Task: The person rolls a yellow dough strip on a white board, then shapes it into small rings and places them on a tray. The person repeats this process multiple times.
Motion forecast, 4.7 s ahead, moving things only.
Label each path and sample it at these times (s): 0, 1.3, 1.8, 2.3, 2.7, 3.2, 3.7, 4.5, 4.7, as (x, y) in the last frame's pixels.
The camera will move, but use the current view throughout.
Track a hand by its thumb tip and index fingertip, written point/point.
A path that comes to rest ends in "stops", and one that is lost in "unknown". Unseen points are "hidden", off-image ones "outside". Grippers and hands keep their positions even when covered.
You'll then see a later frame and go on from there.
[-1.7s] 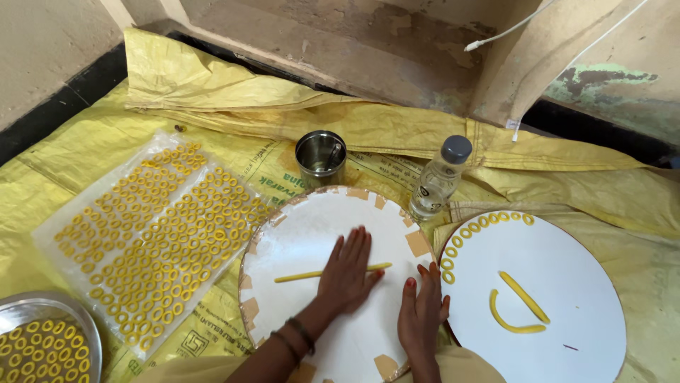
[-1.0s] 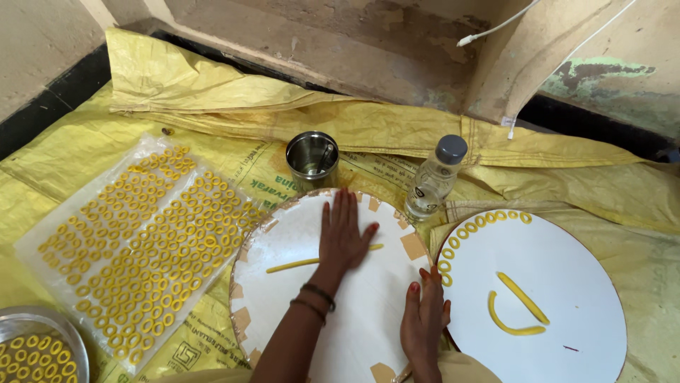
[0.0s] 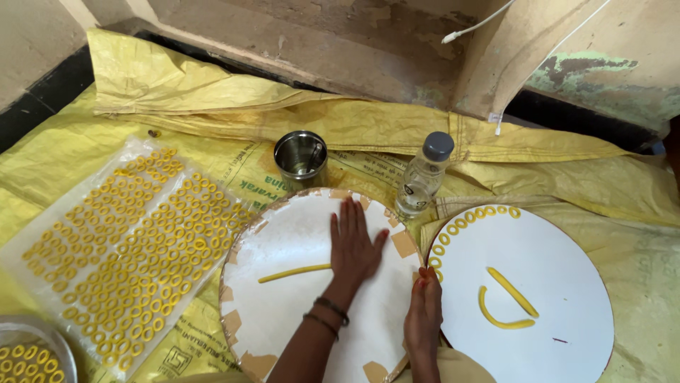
long yellow dough strip: (322, 267) (331, 275) (331, 275) (331, 275) (331, 275) (331, 280) (334, 252) (336, 274) (333, 250)
right hand: (422, 282)/(425, 269) (425, 277)/(440, 264) (425, 278)/(437, 264) (418, 280)/(435, 267) (411, 292)/(430, 274) (326, 282)/(341, 248) (295, 213)/(315, 184) (301, 258)/(313, 225) (297, 212)/(315, 183)

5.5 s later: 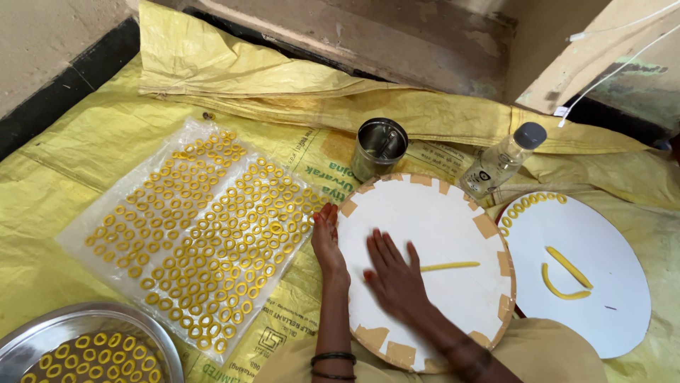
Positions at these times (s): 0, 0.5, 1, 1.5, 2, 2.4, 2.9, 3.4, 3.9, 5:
long yellow dough strip: (424, 269) (415, 250) (423, 274) (411, 250) (417, 270) (409, 245) (421, 260) (421, 260) (421, 260) (416, 252)
left hand: (312, 211)/(326, 199) (311, 210)/(325, 196) (311, 210)/(324, 197) (305, 210)/(319, 197) (312, 209)/(325, 201) (315, 207)/(326, 199) (426, 249)/(437, 234) (429, 273)/(476, 278) (484, 337)/(493, 312) (365, 228)/(363, 218)
right hand: (367, 271)/(372, 237) (356, 233)/(363, 202) (361, 283)/(363, 248) (347, 235)/(354, 203) (354, 278)/(355, 244) (346, 224)/(353, 195) (440, 197)/(447, 181) (456, 192)/(442, 181) (473, 172)/(458, 167) (392, 211)/(397, 183)

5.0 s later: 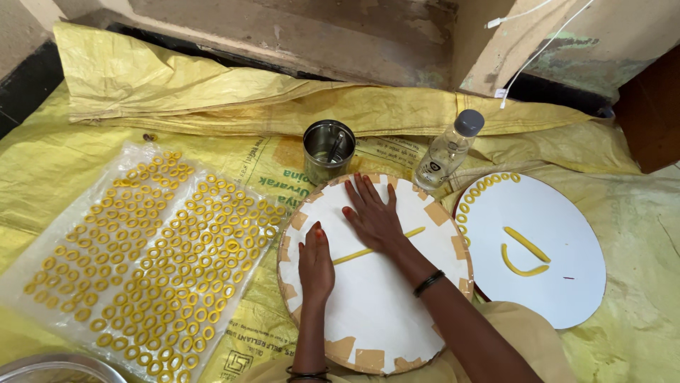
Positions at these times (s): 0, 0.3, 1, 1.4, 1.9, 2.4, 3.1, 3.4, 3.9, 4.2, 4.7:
long yellow dough strip: (369, 251) (377, 273) (379, 250) (392, 294) (379, 246) (394, 292) (394, 281) (390, 266) (393, 270) (398, 275) (391, 248)
left hand: (318, 233)/(318, 222) (321, 231)/(321, 220) (325, 235)/(319, 225) stops
right hand: (345, 211)/(348, 182) (357, 254)/(358, 221) (359, 209)/(359, 183) (405, 281)/(398, 247) (369, 205)/(368, 178) (404, 274)/(395, 242) (404, 264)/(398, 230) (393, 241)/(386, 210) (401, 251)/(393, 217) (408, 256)/(401, 223) (388, 218)/(384, 189)

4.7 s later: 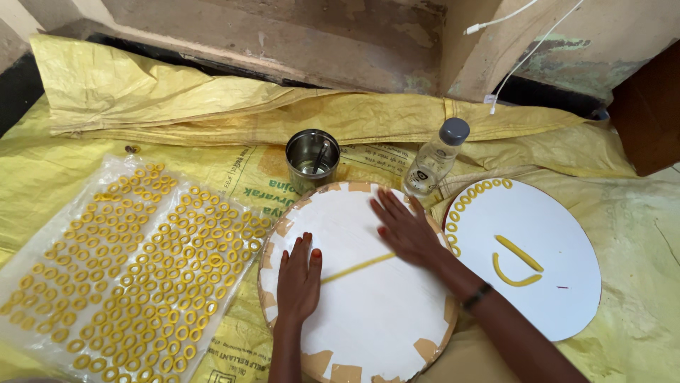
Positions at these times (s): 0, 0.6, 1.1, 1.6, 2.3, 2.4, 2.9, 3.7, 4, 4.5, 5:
long yellow dough strip: (377, 261) (377, 254) (369, 269) (369, 249) (378, 279) (377, 281) (367, 251) (367, 241) (371, 270) (368, 254) (370, 271)
left hand: (317, 251)/(306, 235) (317, 251)/(307, 234) (318, 250)/(309, 233) (319, 248)/(310, 232) (315, 243)/(311, 228) (315, 243)/(311, 229) (312, 241)/(313, 228) (309, 239)/(314, 228) (309, 239)/(314, 226) (309, 239)/(314, 227) (306, 236)/(313, 220)
right hand: (376, 228)/(373, 197) (377, 212)/(377, 185) (358, 261)/(356, 228) (348, 222)/(355, 190) (370, 277)/(372, 243) (357, 273)/(360, 239) (329, 231)/(335, 198) (324, 206)/(336, 175) (341, 265)/(343, 229) (329, 233)/(340, 201) (339, 268)/(340, 233)

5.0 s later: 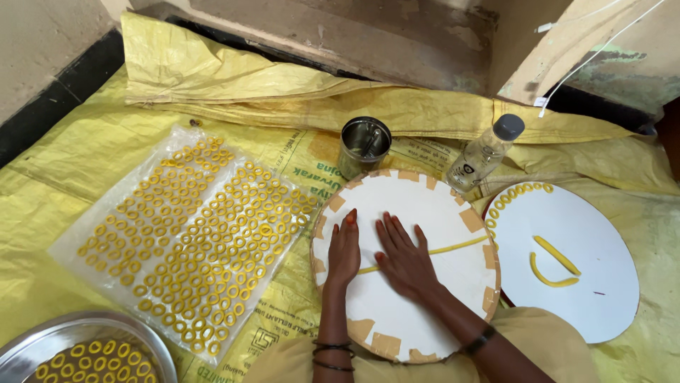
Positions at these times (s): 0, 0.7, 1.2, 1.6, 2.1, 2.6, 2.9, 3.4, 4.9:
long yellow dough strip: (406, 257) (404, 234) (426, 270) (404, 233) (419, 258) (406, 235) (411, 251) (407, 250) (415, 254)
left hand: (351, 217)/(354, 205) (334, 211)/(337, 203) (322, 211)/(323, 201) (316, 211)/(319, 205) (306, 209)/(315, 200) (293, 209)/(313, 196) (289, 209)/(314, 196) (282, 212)/(311, 197) (292, 211)/(313, 199)
right hand: (377, 251)/(379, 219) (349, 204)/(360, 176) (374, 282)/(376, 248) (344, 204)/(354, 177) (362, 269)/(359, 237) (327, 223)/(332, 193) (334, 259)/(333, 226) (330, 250)/(329, 220) (357, 247)/(357, 217)

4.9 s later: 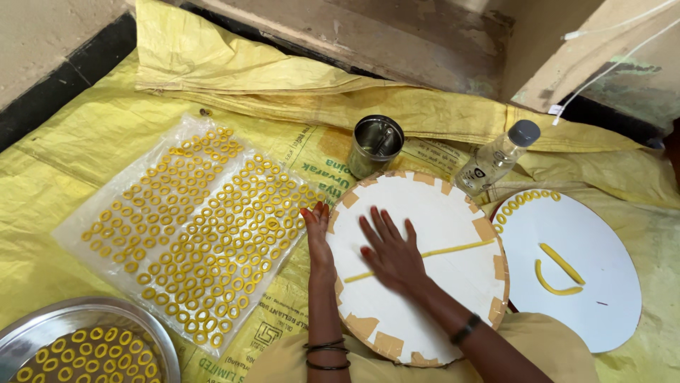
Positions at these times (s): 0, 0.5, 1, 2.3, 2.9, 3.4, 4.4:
long yellow dough strip: (420, 256) (416, 253) (417, 258) (429, 285) (412, 245) (425, 279) (422, 274)
left hand: (300, 207)/(319, 196) (303, 210)/(319, 200) (304, 213)/(320, 203) (309, 215)/(320, 205) (307, 218)/(317, 208) (312, 215)/(320, 205) (315, 216)/(321, 206)
right hand: (362, 247)/(363, 216) (360, 238)/(362, 210) (385, 239)/(385, 209) (428, 277)/(423, 245) (408, 199)/(409, 173) (440, 260)/(434, 229) (433, 250)/(432, 221)

